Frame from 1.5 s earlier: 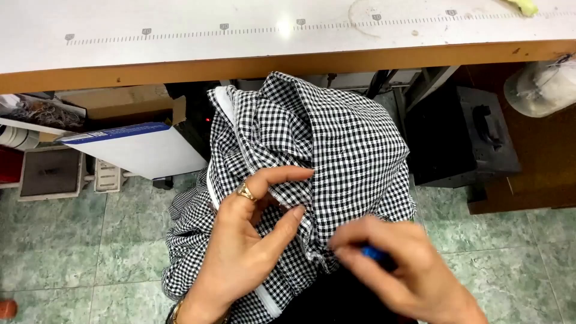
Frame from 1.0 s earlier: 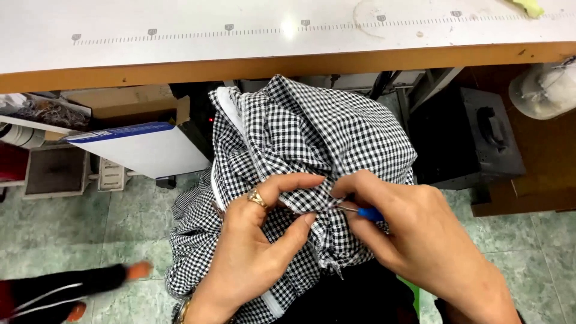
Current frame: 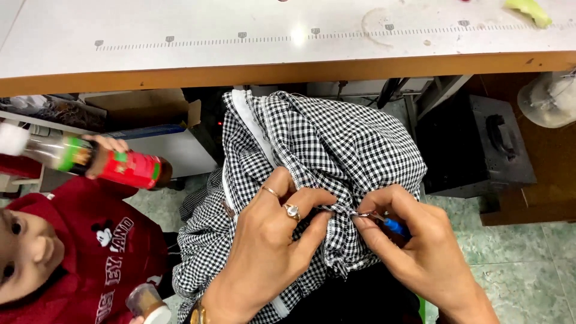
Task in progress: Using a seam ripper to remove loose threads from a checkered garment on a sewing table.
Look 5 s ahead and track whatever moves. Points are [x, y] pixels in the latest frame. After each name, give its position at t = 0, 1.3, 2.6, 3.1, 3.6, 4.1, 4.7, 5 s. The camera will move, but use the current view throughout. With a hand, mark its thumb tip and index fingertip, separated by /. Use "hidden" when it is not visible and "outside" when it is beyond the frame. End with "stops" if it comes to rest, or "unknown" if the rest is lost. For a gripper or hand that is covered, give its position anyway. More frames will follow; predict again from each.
black-and-white checkered garment: [306, 173] [336, 176] [415, 96] [416, 113] [372, 121] [361, 145] [354, 175] [352, 176]
blue seam ripper: [391, 225] [397, 220] hidden [492, 139] [457, 157] [462, 198] [468, 252] [465, 251]
sauce bottle with red and green label: [97, 162] [249, 105] hidden hidden hidden hidden hidden hidden
left hand: [328, 212]/[328, 199] [265, 123]/[215, 90] [316, 133]/[319, 114] [463, 117]/[449, 95] [411, 145]/[404, 133] [416, 182]/[412, 176] [410, 208]/[408, 198] [408, 207]/[405, 198]
right hand: [360, 220]/[365, 220] [370, 219]/[370, 217] [434, 126]/[435, 123] [457, 127]/[462, 122] [426, 142]/[428, 140] [459, 191]/[420, 177] [434, 224]/[417, 196] [431, 223]/[415, 198]

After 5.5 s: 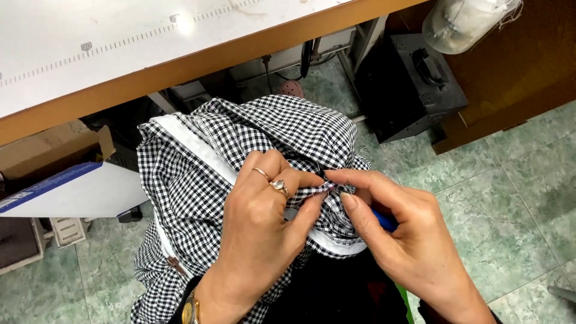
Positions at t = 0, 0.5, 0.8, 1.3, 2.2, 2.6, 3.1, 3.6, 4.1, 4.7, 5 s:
blue seam ripper: [382, 219] [379, 216] [374, 214] [366, 210] [374, 178] [373, 192] [372, 212] [371, 197] [371, 182] [371, 195] [369, 198]
left hand: [323, 188]/[316, 179] [324, 186]/[312, 181] [326, 191]/[316, 186] [325, 200]/[328, 198] [308, 195]/[307, 187] [308, 194]/[307, 186] [308, 194]/[307, 186] [311, 199]/[308, 190] [314, 203]/[310, 195] [312, 196]/[302, 201] [312, 192]/[292, 215]
right hand: [345, 199]/[329, 178] [341, 193]/[328, 174] [339, 185]/[319, 177] [336, 178]/[335, 199] [340, 172]/[329, 161] [345, 202]/[323, 170] [342, 203]/[320, 172] [329, 199]/[312, 173] [340, 180]/[327, 166] [347, 194]/[329, 173] [338, 207]/[316, 181]

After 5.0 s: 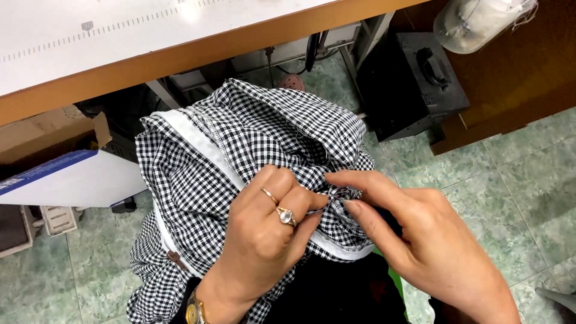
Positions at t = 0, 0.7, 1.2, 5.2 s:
black-and-white checkered garment: [254, 169] [251, 168] [253, 171] [317, 212]
left hand: [324, 191]/[304, 215] [325, 191]/[305, 218] [327, 199]/[328, 188] unknown
right hand: [351, 208]/[328, 180] [348, 208]/[328, 185] [336, 181]/[334, 199] [298, 225]/[297, 228]

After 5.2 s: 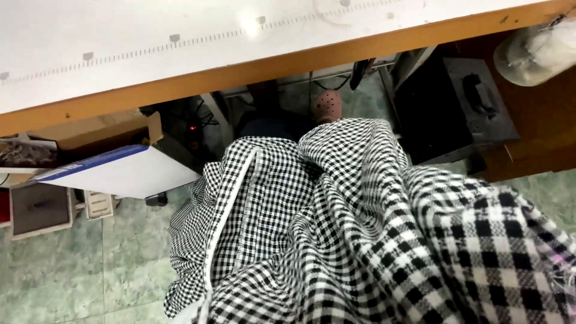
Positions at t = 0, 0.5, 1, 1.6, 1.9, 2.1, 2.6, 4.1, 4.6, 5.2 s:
black-and-white checkered garment: [351, 229] [334, 225] [299, 215] [295, 221] [295, 221] [296, 217] [298, 212] [299, 189] [295, 188] [293, 188]
blue seam ripper: hidden hidden [443, 208] [469, 239] [461, 287] [432, 291] [438, 256] [433, 229] hidden hidden

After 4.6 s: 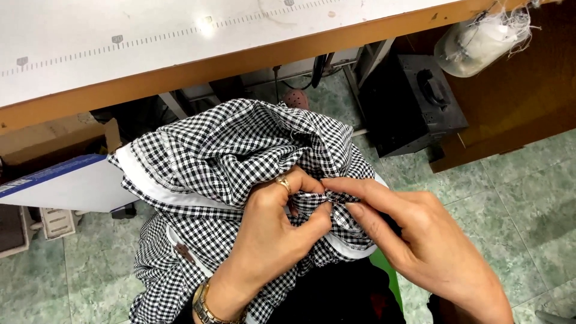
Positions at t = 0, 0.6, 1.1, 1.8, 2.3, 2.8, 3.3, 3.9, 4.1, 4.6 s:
blue seam ripper: hidden hidden hidden hidden hidden [367, 219] [360, 207] [371, 178] [375, 179] [410, 209]
right hand: [351, 211]/[323, 183] [349, 209]/[324, 184] [347, 208]/[328, 181] [347, 206]/[328, 182] [343, 205]/[326, 184] [336, 198]/[328, 185] [334, 181]/[335, 198] [336, 169]/[356, 189] [344, 172]/[353, 174] [380, 184]/[375, 175]

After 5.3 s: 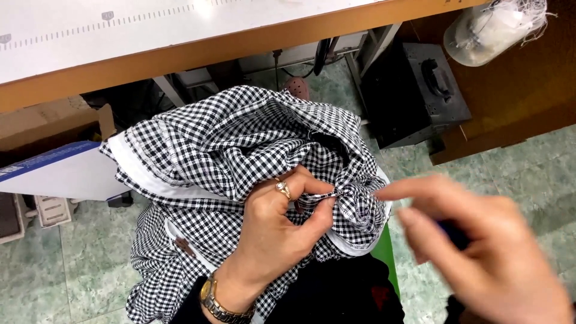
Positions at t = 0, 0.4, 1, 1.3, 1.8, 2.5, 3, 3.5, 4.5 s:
blue seam ripper: [448, 231] [392, 220] [388, 218] [390, 217] [388, 216] [392, 216] [388, 219] [386, 218] [384, 175]
right hand: [402, 213]/[376, 199] [360, 211]/[339, 190] [357, 209]/[338, 189] [359, 207]/[338, 187] [356, 205]/[338, 187] [358, 202]/[337, 175] [357, 209]/[337, 179] [355, 207]/[337, 181] [350, 167]/[367, 188]

